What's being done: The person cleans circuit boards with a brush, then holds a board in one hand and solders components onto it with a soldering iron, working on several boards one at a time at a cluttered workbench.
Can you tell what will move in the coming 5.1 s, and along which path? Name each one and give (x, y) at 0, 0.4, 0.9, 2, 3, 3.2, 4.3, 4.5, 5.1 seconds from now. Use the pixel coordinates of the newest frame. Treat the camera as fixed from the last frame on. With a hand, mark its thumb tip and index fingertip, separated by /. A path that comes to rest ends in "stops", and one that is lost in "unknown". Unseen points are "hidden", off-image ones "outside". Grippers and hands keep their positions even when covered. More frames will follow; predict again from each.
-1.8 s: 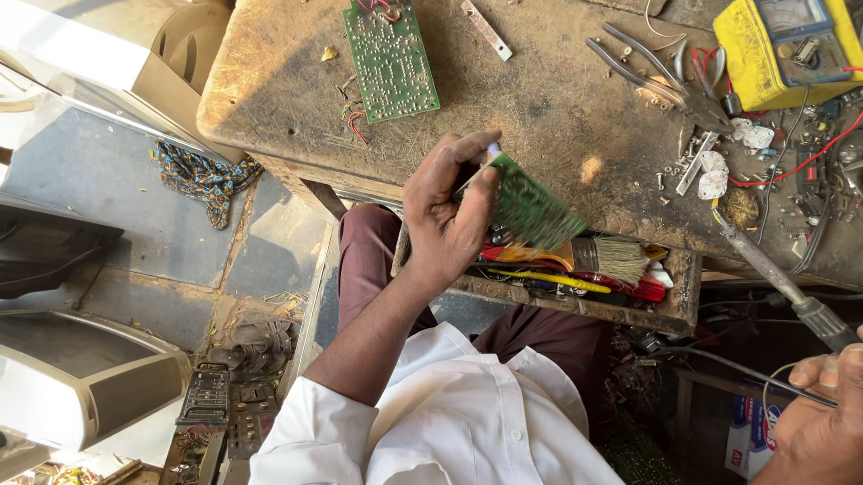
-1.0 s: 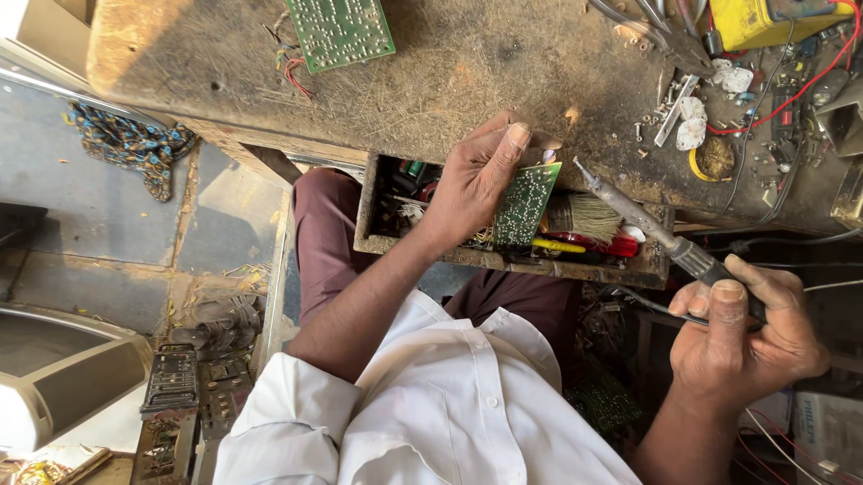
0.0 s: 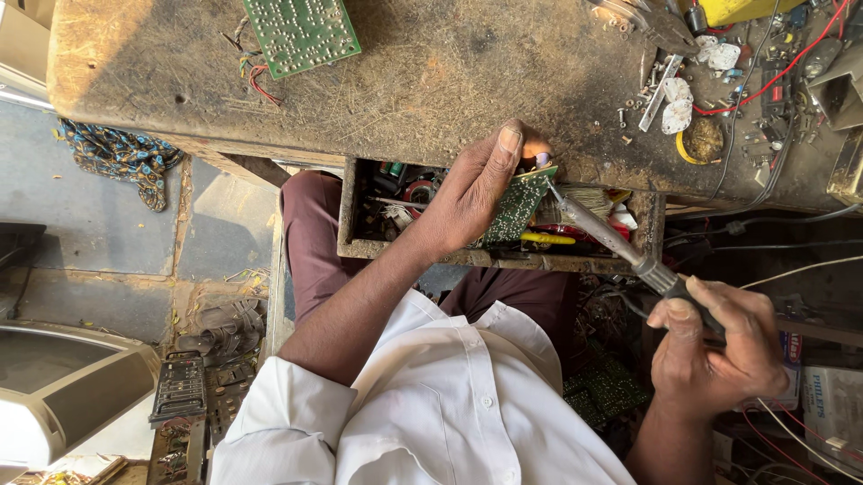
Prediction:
soldering iron: (641, 263) (634, 273) (639, 271) (618, 252) (622, 263) (622, 264) (611, 277) (611, 279) (620, 285)
left hand: (514, 141)/(542, 158) (523, 144)/(537, 159) (527, 145)/(539, 158) (522, 142)/(514, 163) (527, 157)/(534, 165) (525, 157)/(530, 168) (510, 174)/(520, 178) (513, 176)/(526, 178) (518, 172)/(529, 173)
right hand: (678, 296)/(688, 285) (657, 317)/(687, 308) (664, 315)/(697, 295) (633, 273)/(654, 267) (643, 286)/(661, 281) (643, 288)/(661, 283) (633, 304)/(653, 298) (631, 310)/(654, 303) (640, 316)/(659, 312)

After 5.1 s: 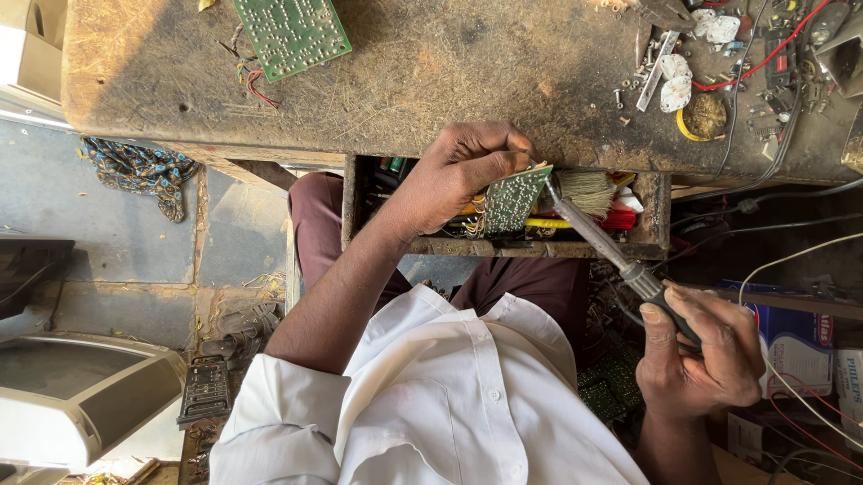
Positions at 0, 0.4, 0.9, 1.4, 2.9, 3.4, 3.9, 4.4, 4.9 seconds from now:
small green circuit board: (512, 201) (513, 201) (514, 201) (513, 200) (507, 199) (505, 200) (512, 190) (508, 177) (511, 176)
soldering iron: (628, 269) (622, 271) (620, 274) (602, 276) (578, 279) (580, 278) (726, 255) (795, 245) (806, 248)
small lilac capacitor: hidden hidden hidden hidden hidden hidden (535, 118) (527, 90) (531, 95)
left hand: (518, 161)/(530, 161) (516, 164)/(528, 166) (517, 162)/(528, 166) (523, 157)/(528, 167) (517, 162)/(531, 162) (524, 150)/(529, 160) (524, 113)/(545, 113) (514, 90)/(536, 86) (517, 98)/(539, 89)
right hand: (650, 299)/(670, 295) (646, 304)/(666, 296) (643, 308)/(664, 303) (615, 314)/(636, 312) (579, 310)/(601, 315) (582, 310)/(606, 311) (738, 301)/(754, 293) (791, 297)/(817, 286) (793, 300)/(826, 289)

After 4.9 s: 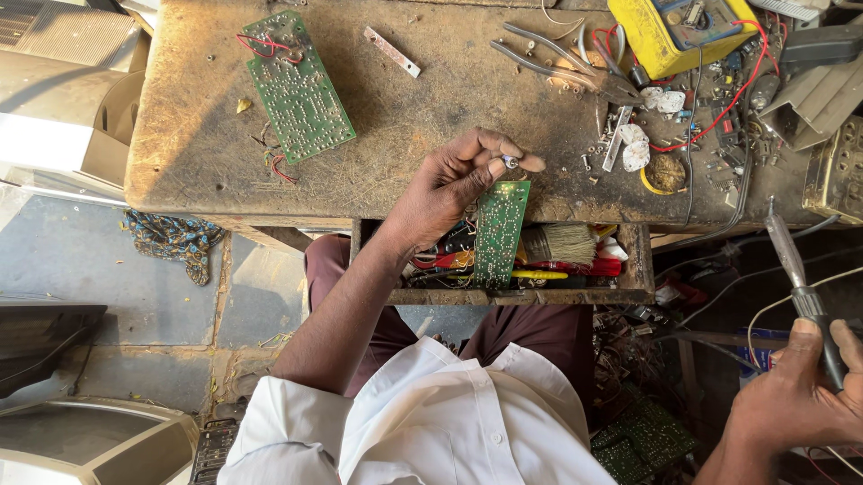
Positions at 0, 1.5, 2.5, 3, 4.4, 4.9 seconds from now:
small green circuit board: (500, 232) (506, 236) (497, 236) (488, 268) (563, 258) (522, 231)
soldering iron: (801, 290) (807, 283) (818, 244) (793, 169) (778, 174) (778, 174)
small lilac capacitor: (511, 163) (525, 179) (508, 139) stops
left hand: (500, 165)/(518, 158) (517, 189)/(531, 179) (498, 213)/(497, 162) (488, 281)/(486, 224) (533, 289)/(532, 243) (502, 240)/(508, 215)
right hand: (797, 343)/(829, 330) (815, 326)/(841, 318) (830, 277)/(851, 274) (783, 205)/(810, 188) (589, 249)/(572, 231) (547, 200)/(534, 181)

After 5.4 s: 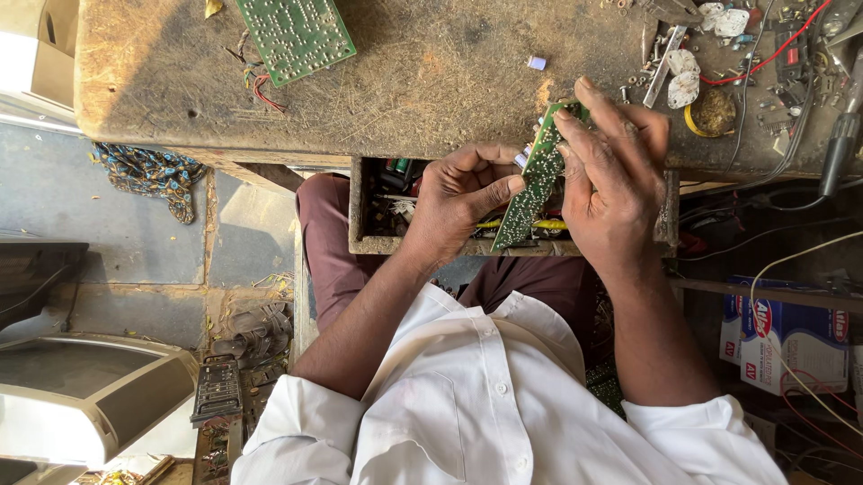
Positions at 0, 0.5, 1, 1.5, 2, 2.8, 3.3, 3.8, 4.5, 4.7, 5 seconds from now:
small green circuit board: (539, 175) (533, 180) (521, 177) (539, 167) (544, 169) (550, 174) (547, 171) (544, 170) stops
soldering iron: (850, 116) (850, 116) (850, 116) (747, 176) (670, 221) (657, 215) (654, 204) (645, 215) (647, 215) (647, 208) (646, 207)
left hand: (517, 184)/(522, 156) (511, 188)/(517, 159) (491, 192)/(491, 167) (508, 186)/(511, 158) (513, 189)/(518, 158) (521, 194)/(527, 163) (521, 192)/(525, 162) (519, 191)/(523, 162) (514, 191)/(515, 164) stops
right hand: (563, 143)/(555, 114) (559, 148)/(553, 115) (838, 171)/outside outside (732, 244)/(725, 236) (704, 235)/(704, 221) (701, 221)/(702, 208) (681, 234)/(688, 222) (688, 231)/(701, 213) (688, 220)/(698, 204) (685, 224)/(690, 208)

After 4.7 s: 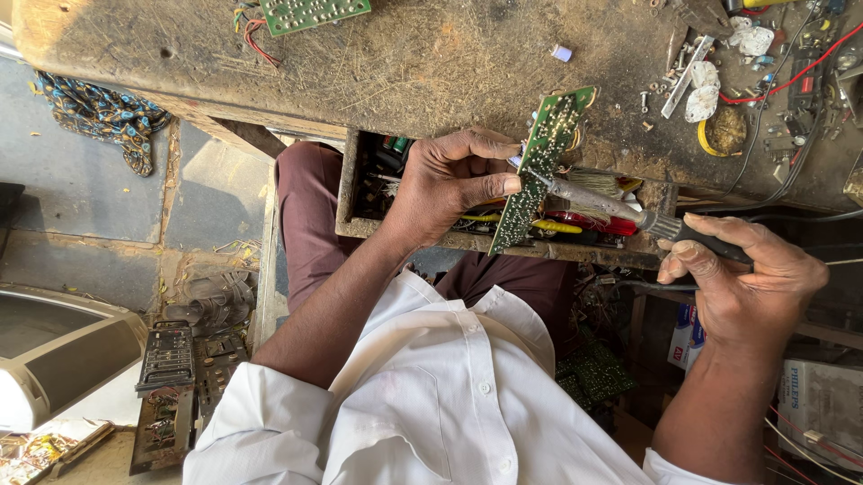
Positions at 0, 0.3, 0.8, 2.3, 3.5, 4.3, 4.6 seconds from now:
small green circuit board: (541, 166) (540, 167) (539, 167) (540, 172) (571, 102) stops
soldering iron: (646, 220) (644, 218) (638, 216) (700, 228) (648, 198) (638, 202) (627, 205)
left hand: (512, 184)/(517, 158) (512, 185)/(518, 159) (512, 181)/(516, 156) (535, 157)/(549, 144) (548, 103)/(565, 85) (528, 126)/(570, 82) (528, 116)/(562, 83)
right hand: (680, 235)/(691, 221) (676, 239)/(683, 223) (666, 235)/(672, 221) (736, 264)/(730, 260) (677, 228)/(692, 218) (655, 234)/(683, 228) (636, 239)/(660, 235)

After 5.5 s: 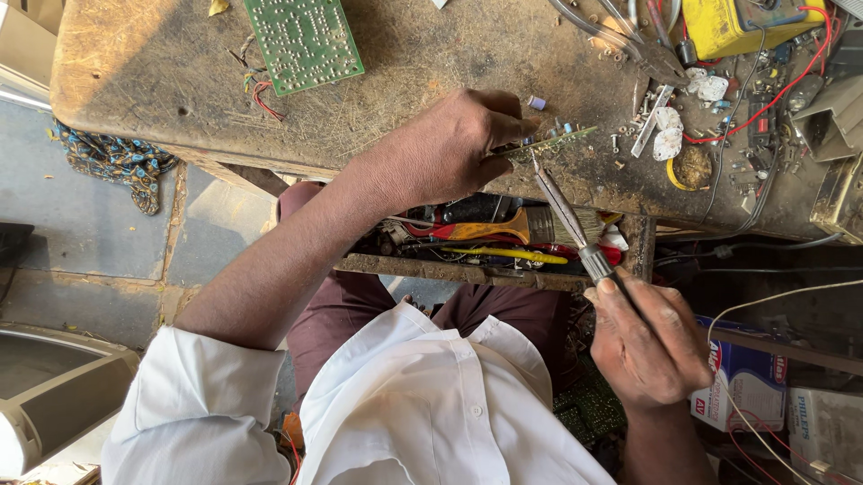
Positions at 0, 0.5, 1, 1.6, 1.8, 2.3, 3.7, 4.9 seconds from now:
soldering iron: (587, 249) (584, 248) (585, 243) (594, 236) (599, 234) (586, 245) (644, 198) (634, 183)
left hand: (504, 167)/(536, 127) (505, 168)/(534, 127) (506, 163)/(538, 117) (501, 178)/(539, 128) (495, 175)/(548, 123) (503, 161)/(551, 113) (509, 164)/(549, 117) (489, 171)/(533, 101)
right hand: (599, 283)/(607, 278) (593, 284)/(606, 277) (598, 279)/(600, 272) (600, 275)/(618, 260) (607, 272)/(626, 259) (595, 279)/(612, 270) (672, 211)/(687, 199) (654, 207)/(670, 182)

